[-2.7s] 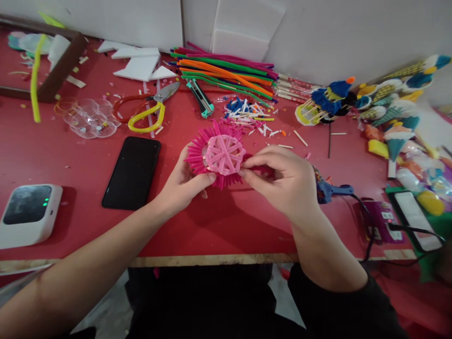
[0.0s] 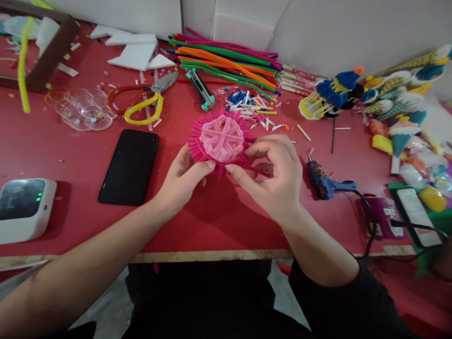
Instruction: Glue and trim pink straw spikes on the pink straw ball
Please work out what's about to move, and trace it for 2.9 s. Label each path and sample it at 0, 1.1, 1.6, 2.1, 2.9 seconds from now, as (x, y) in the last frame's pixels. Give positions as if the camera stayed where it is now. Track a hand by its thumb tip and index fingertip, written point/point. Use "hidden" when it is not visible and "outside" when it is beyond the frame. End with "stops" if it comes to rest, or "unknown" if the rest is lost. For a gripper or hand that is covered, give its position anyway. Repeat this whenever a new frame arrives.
left hand: (217, 164)/(206, 157) (215, 153)/(208, 151) (220, 163)/(203, 151) (219, 165)/(202, 150) (220, 166)/(197, 151)
right hand: (229, 165)/(245, 160) (234, 160)/(250, 156) (231, 162)/(246, 157) (230, 166)/(244, 151) (230, 167)/(230, 173)

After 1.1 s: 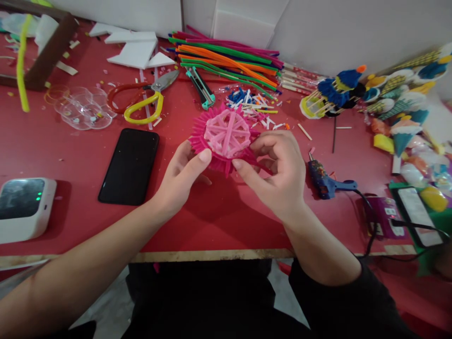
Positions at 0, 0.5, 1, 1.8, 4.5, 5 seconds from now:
blue hot glue gun: (321, 180) (321, 180) (321, 180) (321, 180) (323, 157) (302, 175)
left hand: (215, 152)/(209, 150) (220, 162)/(203, 150) (219, 164)/(202, 149) (221, 165)/(197, 150) (236, 182)/(216, 145) (234, 168)/(210, 148)
right hand: (234, 160)/(251, 155) (232, 161)/(247, 156) (231, 165)/(245, 151) (231, 166)/(231, 172) (272, 176)/(264, 166) (267, 185)/(261, 171)

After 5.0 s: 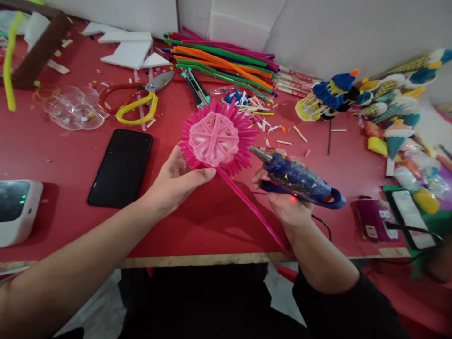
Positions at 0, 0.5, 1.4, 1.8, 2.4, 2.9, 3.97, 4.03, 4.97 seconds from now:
pink spiky straw ball with a long pink strand: (216, 139) (209, 137) (224, 149) (226, 151) (227, 157) (216, 169) (214, 172) (214, 172) (217, 171)
blue hot glue gun: (297, 178) (299, 176) (258, 179) (258, 179) (258, 179) (258, 179) (258, 179) (258, 179) hidden
left hand: (226, 171)/(203, 151) (217, 169)/(197, 146) (228, 177)/(211, 152) (230, 178)/(212, 149) (210, 166)/(204, 146) (183, 143)/(192, 130) (206, 197)/(211, 193) (206, 196)/(212, 193) (203, 191)/(213, 191)
right hand: (262, 188)/(256, 174) (270, 182)/(271, 170) (233, 192)/(242, 165) (239, 181)/(237, 163) (240, 175)/(235, 165) (226, 194)/(224, 175) (270, 179)/(262, 158) (274, 186)/(264, 161) unknown

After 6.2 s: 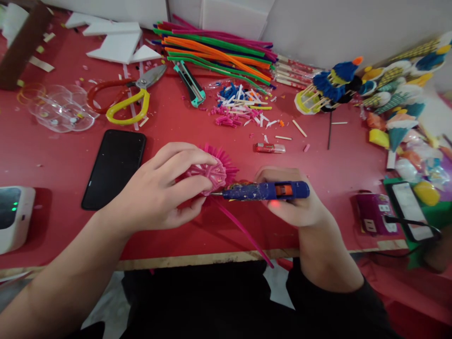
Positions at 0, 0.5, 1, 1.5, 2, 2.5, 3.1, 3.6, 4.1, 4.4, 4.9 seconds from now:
blue hot glue gun: (260, 191) (262, 192) (262, 193) (267, 194) (273, 193) (277, 192) (279, 197) (280, 199) (285, 173) (259, 177) (248, 166)
right hand: (261, 200)/(266, 201) (262, 200)/(270, 202) (264, 200)/(273, 202) (268, 201)/(280, 202) (272, 199)/(284, 201) (276, 197)/(287, 201) (278, 201)/(288, 201) (277, 197)/(287, 200) (282, 184)/(279, 171) (278, 185)/(264, 169) (228, 214)/(230, 210)

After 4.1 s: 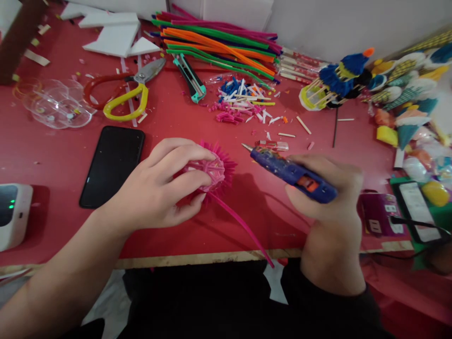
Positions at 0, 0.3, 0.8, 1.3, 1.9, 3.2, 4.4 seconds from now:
blue hot glue gun: (288, 171) (260, 175) (249, 161) stops
right hand: (285, 184)/(281, 169) (280, 183)/(266, 167) (227, 214)/(230, 209) (245, 194)/(229, 201) (237, 187)/(226, 196) (232, 181)/(219, 189) (230, 178)/(226, 184)

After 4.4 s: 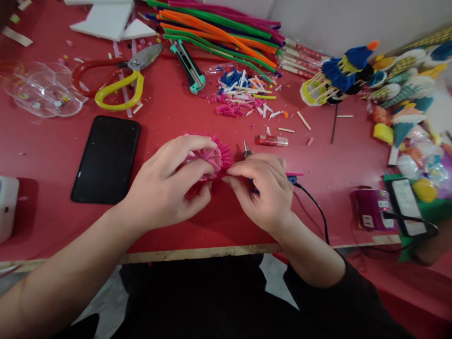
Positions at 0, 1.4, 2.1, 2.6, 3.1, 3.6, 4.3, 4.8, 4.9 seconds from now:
pink spiky straw ball with a long pink strand: (210, 160) (209, 160) (209, 160) (208, 161) (204, 164) (200, 162) (190, 165) stops
blue hot glue gun: (249, 155) (249, 155) (249, 155) (249, 155) (249, 155) (311, 154) (298, 154) (292, 151) (290, 152)
left hand: (204, 181)/(216, 177) (200, 183)/(214, 180) (202, 182)/(212, 179) (203, 182)/(210, 178) (197, 178)/(206, 175) (191, 179)/(207, 167) (79, 51)/(85, 57) (122, 113)/(119, 122) (122, 115)/(123, 123)
right hand: (229, 172)/(226, 179) (227, 180)/(219, 183) (220, 179)/(216, 186) (223, 179)/(219, 182) (287, 172)/(271, 157) (303, 176)/(299, 151) (266, 174)/(265, 174) stops

